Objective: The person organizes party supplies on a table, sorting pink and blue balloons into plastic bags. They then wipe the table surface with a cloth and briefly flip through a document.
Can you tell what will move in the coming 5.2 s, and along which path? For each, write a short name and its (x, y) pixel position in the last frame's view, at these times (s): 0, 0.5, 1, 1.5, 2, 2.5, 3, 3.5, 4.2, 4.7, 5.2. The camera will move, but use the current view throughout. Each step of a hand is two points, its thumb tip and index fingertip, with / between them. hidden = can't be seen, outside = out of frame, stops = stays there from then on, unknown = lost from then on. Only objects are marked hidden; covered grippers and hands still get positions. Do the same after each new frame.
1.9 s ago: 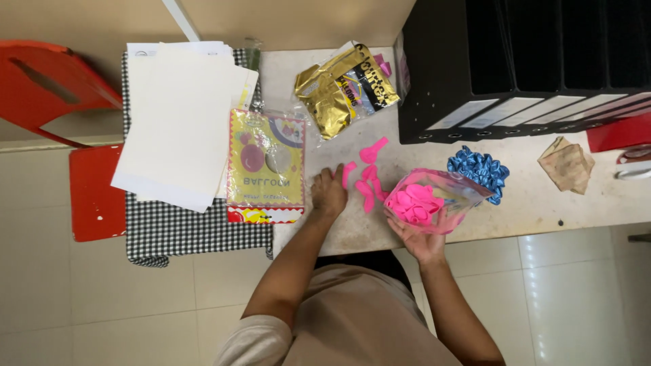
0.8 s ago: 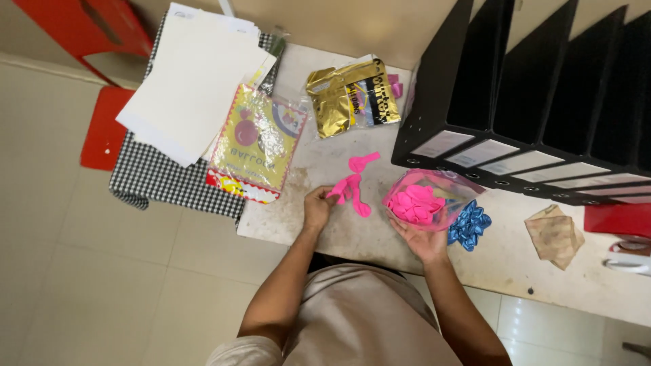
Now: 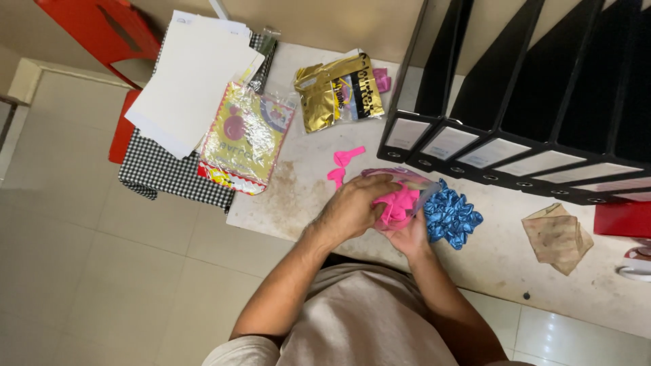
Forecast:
clear printed bag of pink balloons: (402, 201) (425, 211) (425, 216) (394, 207) (378, 202) (391, 238) (367, 196) (348, 175) (374, 181) (404, 193) (410, 194)
bunch of pink balloons: (338, 173) (342, 182) (339, 176) (337, 158) (345, 170) hidden hidden hidden hidden hidden hidden
single pink balloon: (351, 155) (351, 155) (351, 155) (351, 155) (351, 155) (351, 155) (322, 142) hidden hidden hidden hidden
left hand: (383, 207)/(398, 185) (347, 183)/(335, 178) (334, 186)/(335, 183) (333, 163)/(329, 141) (335, 178)/(342, 174) (354, 173)/(359, 161) (315, 148)/(317, 140) (284, 158)/(284, 140) (339, 174)/(349, 172) (363, 193)/(364, 166) (366, 202)/(370, 188)
right hand: (420, 196)/(391, 188) (449, 211)/(415, 197) (444, 221)/(413, 205) (428, 223)/(396, 201) (405, 219)/(382, 197) (412, 260)/(395, 234) (396, 213)/(375, 197) (374, 183)/(344, 176) (396, 216)/(407, 187) (441, 207)/(444, 201) (431, 213)/(428, 207)

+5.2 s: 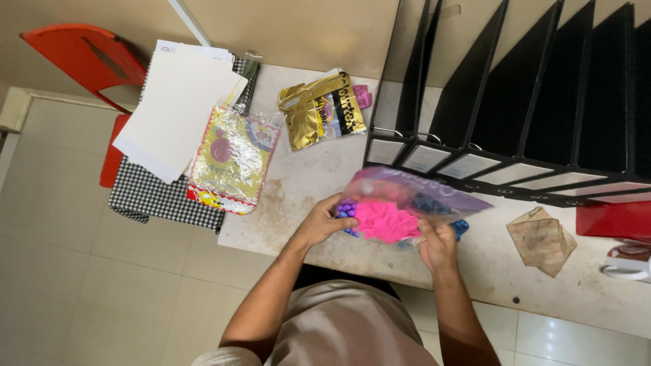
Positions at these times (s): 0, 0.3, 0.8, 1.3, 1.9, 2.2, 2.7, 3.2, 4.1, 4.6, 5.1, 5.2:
clear printed bag of pink balloons: (395, 209) (368, 198) (324, 141) (334, 125) stops
yellow balloon packet: (235, 160) (235, 160) (235, 160) (235, 160) (244, 158) (239, 156) (311, 231) (381, 263) (307, 225) (314, 212) (314, 210) (317, 215)
left hand: (353, 217)/(357, 202) (329, 202)/(333, 198) (308, 169)/(311, 163) (272, 153)/(260, 133) (232, 163)/(229, 156) (231, 184)/(232, 179) (343, 252)/(329, 208) (354, 253)/(365, 235) (342, 227)/(339, 182) (331, 230)/(334, 201) (331, 232)/(338, 201) (333, 235)/(338, 206)
right hand: (420, 224)/(416, 218) (397, 218)/(397, 206) (345, 214)/(345, 206) (321, 207)/(324, 203) (299, 213)/(301, 206) (320, 158)/(297, 163) (360, 226)/(358, 228) (409, 269)/(407, 281) (305, 274)/(312, 276) (356, 209)/(351, 200) (359, 214)/(349, 204) (365, 216)/(354, 206)

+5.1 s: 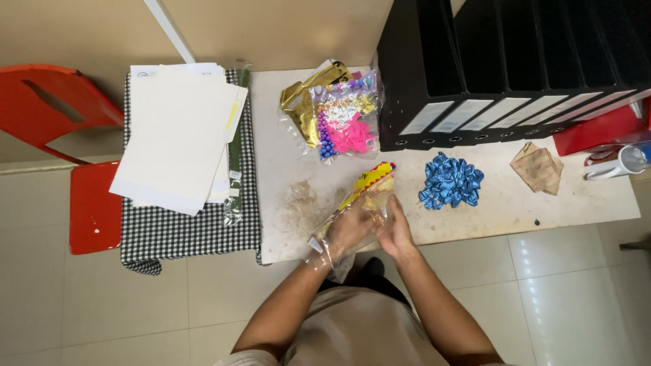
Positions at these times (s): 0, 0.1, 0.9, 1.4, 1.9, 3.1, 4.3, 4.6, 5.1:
yellow balloon packet: (356, 206) (360, 210) (359, 212) (355, 201) (386, 208) (514, 200) (499, 198) (481, 205) (517, 214)
bunch of metallic blue balloons: (451, 181) (451, 181) (451, 181) (451, 181) (451, 181) (451, 181) (506, 189) (530, 189) (459, 183)
left hand: (378, 221)/(371, 191) (382, 222)/(373, 196) (378, 238)/(374, 200) (373, 214)/(363, 192) (396, 232)/(395, 211) (517, 205)/(520, 197) (494, 197)/(496, 189) (509, 197)/(515, 183) (423, 191)/(424, 186)
right hand: (393, 197)/(376, 193) (398, 197)/(381, 193) (390, 208)/(387, 188) (393, 193)/(394, 183) (417, 199)/(409, 193) (554, 198)/(517, 184) (543, 194)/(503, 179) (508, 197)/(483, 185) (566, 222)/(518, 197)

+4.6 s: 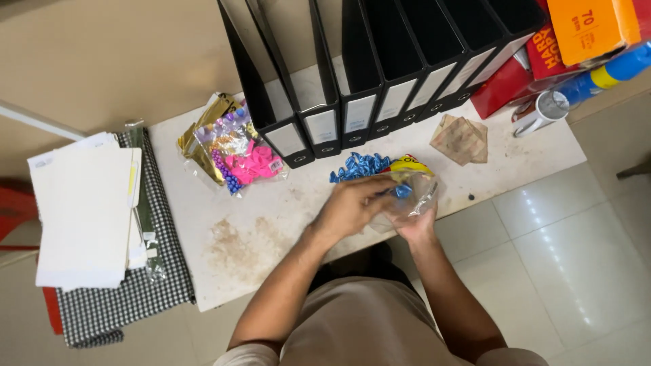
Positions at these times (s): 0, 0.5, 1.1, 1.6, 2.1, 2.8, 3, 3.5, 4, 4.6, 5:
yellow balloon packet: (409, 191) (447, 193) (476, 186) (440, 158) (433, 159) (442, 169) (445, 167) (417, 175) (414, 190) (430, 209) (412, 192)
bunch of metallic blue balloons: (399, 190) (371, 179) (371, 179) (371, 179) (371, 179) (371, 179) (371, 179) (322, 170) (362, 169) (362, 169) (326, 186)
left hand: (390, 199)/(395, 182) (346, 191)/(348, 185) (352, 185)/(351, 177) (340, 187)/(337, 181) (446, 179)/(446, 150) (350, 203)/(345, 191) (345, 193)/(339, 188) (329, 175)/(334, 173) (354, 167)/(361, 157) (328, 186)/(332, 184) (326, 191)/(327, 187)
right hand: (429, 179)/(405, 171) (487, 197)/(444, 174) (518, 184)/(475, 169) (470, 142)/(434, 146) (445, 145)/(415, 149) (473, 158)/(425, 164) (475, 160)/(442, 157) (442, 167)/(420, 161) (444, 187)/(409, 176) (463, 212)/(429, 200) (430, 185)/(408, 179)

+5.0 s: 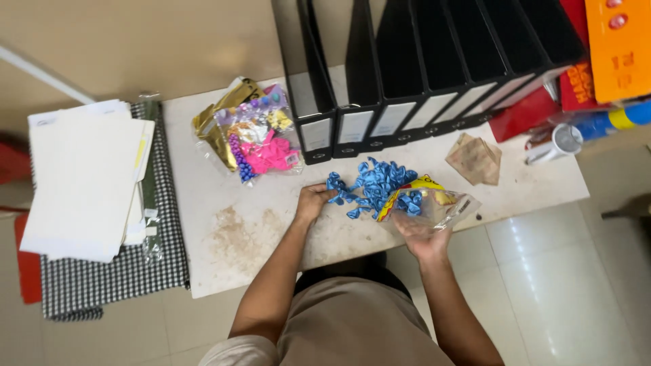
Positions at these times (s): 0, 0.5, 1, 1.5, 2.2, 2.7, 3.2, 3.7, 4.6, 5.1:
yellow balloon packet: (425, 203) (422, 184) (453, 179) (480, 192) (444, 186) (420, 189) (438, 212) (455, 241) (414, 172) (453, 174)
bunch of metallic blue balloons: (340, 188) (372, 183) (374, 187) (374, 187) (376, 175) (379, 177) (379, 177) (379, 177) (410, 175) (378, 184)
left hand: (336, 193)/(338, 189) (366, 186)/(369, 178) (447, 191)/(461, 175) (380, 200)/(384, 182) (359, 174)/(362, 167) (404, 205)/(422, 186) (367, 168)/(375, 164) (355, 202)/(361, 200) (408, 175)/(413, 159) (336, 182)/(333, 168)
right hand: (444, 199)/(421, 191) (443, 176)/(418, 172) (469, 171)/(436, 168) (510, 190)/(472, 181) (474, 183)/(440, 176) (439, 185)/(411, 179) (469, 217)/(437, 195) (483, 248)/(452, 225) (435, 167)/(399, 163) (483, 168)/(447, 165)

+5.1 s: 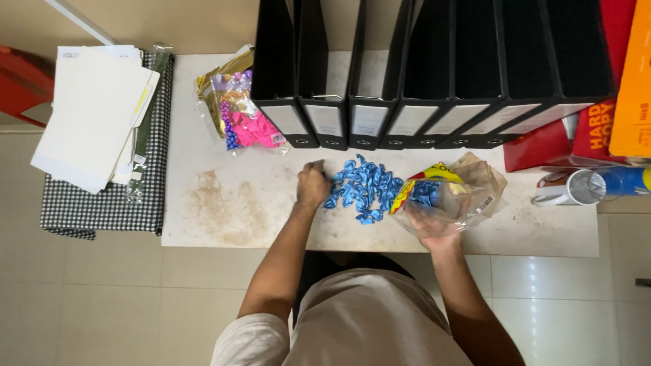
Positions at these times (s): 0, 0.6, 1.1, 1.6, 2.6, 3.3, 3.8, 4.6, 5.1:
yellow balloon packet: (440, 197) (447, 194) (448, 193) (453, 195) (405, 196) (376, 211) (411, 203) (440, 198) (430, 207)
bunch of metallic blue balloons: (363, 187) (363, 187) (340, 189) (441, 197) (359, 176) stops
left hand: (321, 175)/(322, 160) (336, 200)/(327, 187) (329, 189)/(332, 181) (439, 199)/(459, 183) (348, 196)/(359, 184) (324, 199)/(339, 192) (354, 193)/(371, 186) (429, 222)/(437, 201) (439, 217)/(451, 195)
right hand: (472, 200)/(438, 187) (480, 195)/(440, 186) (479, 195)/(434, 190) (477, 191)/(444, 177) (424, 206)/(388, 188) (416, 203)/(397, 183) (454, 201)/(425, 175) (482, 195)/(461, 178) (477, 197)/(447, 176)

